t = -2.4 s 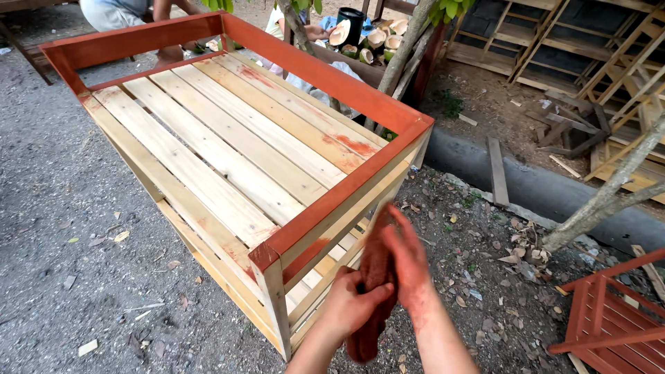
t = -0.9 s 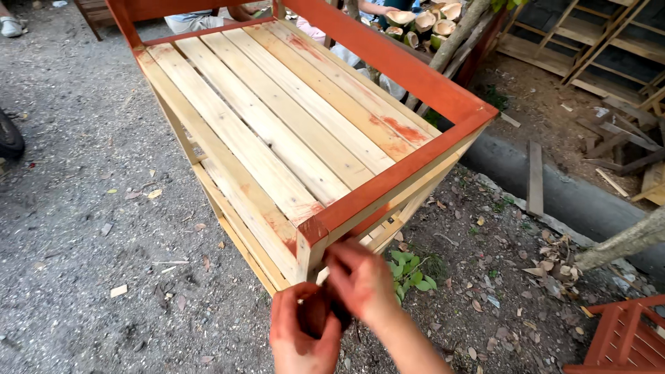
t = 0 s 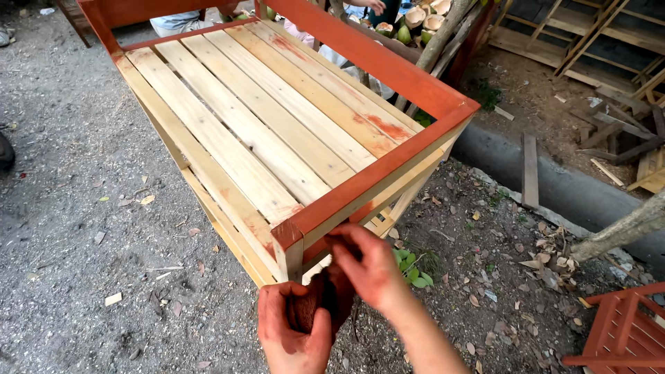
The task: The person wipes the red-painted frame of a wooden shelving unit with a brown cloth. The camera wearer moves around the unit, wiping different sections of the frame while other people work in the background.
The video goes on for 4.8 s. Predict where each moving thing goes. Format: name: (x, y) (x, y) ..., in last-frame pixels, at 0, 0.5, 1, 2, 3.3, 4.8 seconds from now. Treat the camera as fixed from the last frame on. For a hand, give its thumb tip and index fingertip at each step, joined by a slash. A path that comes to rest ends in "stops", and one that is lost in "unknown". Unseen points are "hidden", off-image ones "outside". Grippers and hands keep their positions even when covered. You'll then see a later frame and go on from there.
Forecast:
reddish-brown cloth: (324, 296) (373, 262) (350, 262) (406, 218) (409, 212) (401, 216)
left hand: (314, 309)/(300, 292) (361, 291)/(357, 270) (363, 278)/(362, 269) (389, 247)/(392, 237) (403, 232)/(402, 224) (399, 246)/(400, 240)
right hand: (333, 252)/(327, 238) (377, 224)/(366, 199) (362, 226)/(350, 206) (412, 184)/(410, 162) (413, 179)/(409, 161) (416, 183)/(417, 173)

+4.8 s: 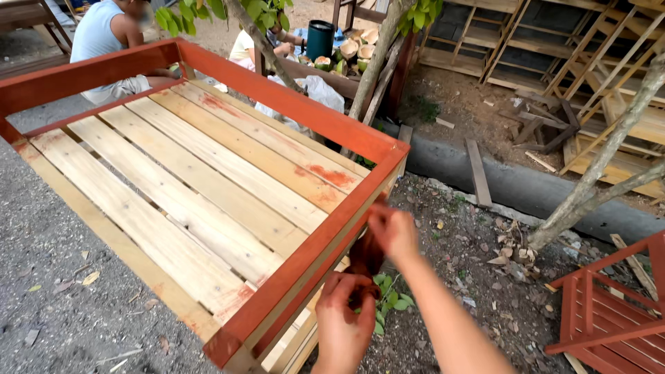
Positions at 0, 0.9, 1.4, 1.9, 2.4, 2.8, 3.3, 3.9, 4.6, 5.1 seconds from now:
reddish-brown cloth: (365, 255) (381, 262) (367, 259) (366, 263) (378, 265) (391, 234) (396, 232) (382, 238) (398, 230) (394, 231)
left hand: (367, 291)/(366, 284) (357, 246)/(353, 238) (342, 253)/(337, 237) (337, 258)/(328, 255) (340, 249)/(361, 248) (357, 211)/(345, 201) (362, 195)/(348, 191) (339, 227)/(340, 222) (378, 206)/(355, 194) (372, 205)/(358, 194)
right hand: (374, 215)/(373, 205) (369, 220)/(358, 198) (356, 215)/(351, 198) (360, 217)/(356, 197) (390, 218)/(386, 208) (412, 205)/(402, 200) (397, 217)/(387, 212) (394, 220)/(384, 217) (394, 211)/(383, 209) (389, 214)/(377, 213)

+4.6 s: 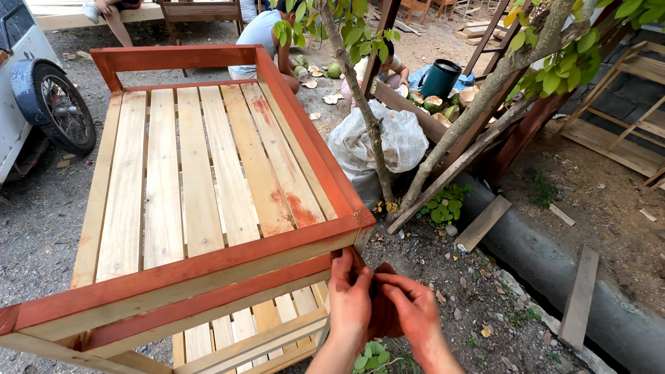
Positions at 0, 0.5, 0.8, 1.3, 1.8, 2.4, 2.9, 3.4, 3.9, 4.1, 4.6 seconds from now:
reddish-brown cloth: (380, 309) (376, 307) (380, 316) (365, 314) (361, 327) (371, 340) (355, 309) (291, 316) (140, 355) (119, 366) (115, 370)
left hand: (366, 270)/(352, 245) (363, 265)/(357, 246) (360, 287)/(350, 254) (346, 266)/(344, 259) (336, 299)/(347, 279) (355, 305)/(362, 284) (313, 309)/(328, 285) (262, 334)/(262, 315) outside/(100, 366) outside outside
right hand: (390, 285)/(381, 276) (382, 284)/(372, 277) (380, 288)/(370, 281) (371, 285)/(364, 286) (377, 294)/(367, 286) (378, 304)/(369, 296) (376, 293)/(364, 280) (310, 296)/(317, 282) (190, 347)/(185, 293) (160, 352)/(153, 301) (162, 335)/(164, 293)

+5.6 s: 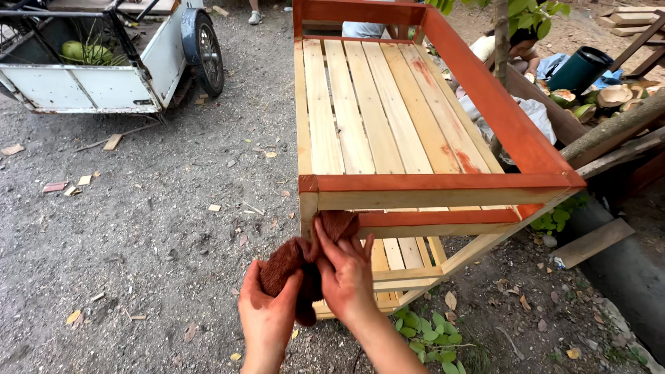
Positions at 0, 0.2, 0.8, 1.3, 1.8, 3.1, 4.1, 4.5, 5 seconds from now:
reddish-brown cloth: (301, 265) (305, 272) (284, 270) (293, 274) (294, 295) (310, 277) (337, 214) (344, 232) (380, 222)
left hand: (297, 269)/(283, 266) (293, 277)/(282, 274) (267, 280)/(258, 274) (285, 272)/(275, 267) (289, 284)/(280, 280) (306, 261)/(280, 239) (276, 239)/(269, 228) (293, 229)/(288, 219) (287, 215)/(287, 213)
right hand: (324, 258)/(321, 222) (323, 279)/(315, 243) (315, 243)/(336, 207) (306, 239)/(335, 202) (316, 268)/(312, 237) (344, 262)/(345, 241) (321, 219)/(308, 202) (345, 218)/(330, 203) (368, 212)/(358, 199)

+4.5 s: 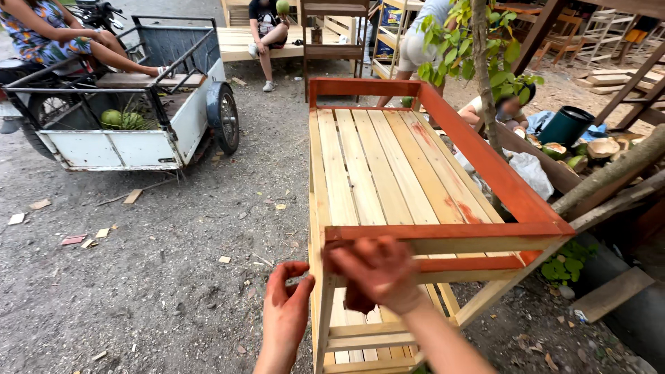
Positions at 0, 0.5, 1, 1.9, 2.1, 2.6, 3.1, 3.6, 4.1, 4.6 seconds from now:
reddish-brown cloth: (359, 280) (393, 270) (359, 285) (373, 276) (385, 274) (364, 278) (455, 272) (512, 274) (355, 292) (420, 289)
left hand: (310, 279)/(305, 269) (305, 264)/(305, 263) (303, 266)/(297, 251) (284, 268)/(283, 259) (286, 271)/(286, 262) (309, 262)/(307, 253) (356, 261)/(356, 253) (386, 261)/(386, 252) (338, 273)/(332, 259) (348, 263)/(335, 248)
right hand: (360, 267)/(346, 252) (381, 261)/(372, 249) (343, 280)/(327, 258) (371, 265)/(348, 248) (357, 263)/(338, 247) (363, 263)/(347, 248) (474, 264)/(460, 243) (508, 254)/(528, 241) (356, 273)/(362, 252) (429, 262)/(442, 243)

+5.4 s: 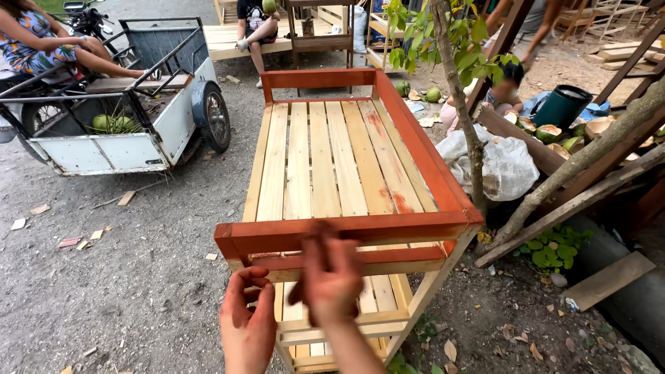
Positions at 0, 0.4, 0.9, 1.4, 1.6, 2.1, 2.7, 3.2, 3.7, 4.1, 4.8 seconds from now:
reddish-brown cloth: (315, 268) (320, 265) (430, 265) (375, 273) (346, 272) (337, 281) (434, 272) (396, 282) (420, 281) (429, 285) (420, 284)
left hand: (269, 287)/(265, 276) (286, 268)/(282, 259) (285, 272)/(281, 262) (279, 277)/(276, 266) (273, 280)/(271, 270) (313, 270)/(311, 263) (338, 279)/(335, 273) (336, 277)/(332, 270) (377, 278)/(378, 270) (399, 285)/(402, 280) (390, 283)/(393, 278)
right hand: (317, 241)/(325, 247) (324, 256)/(328, 232) (450, 238)/(466, 234) (388, 250)/(400, 252) (343, 255)/(355, 256) (347, 271)/(350, 254) (452, 250)/(473, 245) (427, 243)/(443, 239) (444, 243)/(450, 230) (432, 250)/(439, 236) (437, 249)/(446, 240)

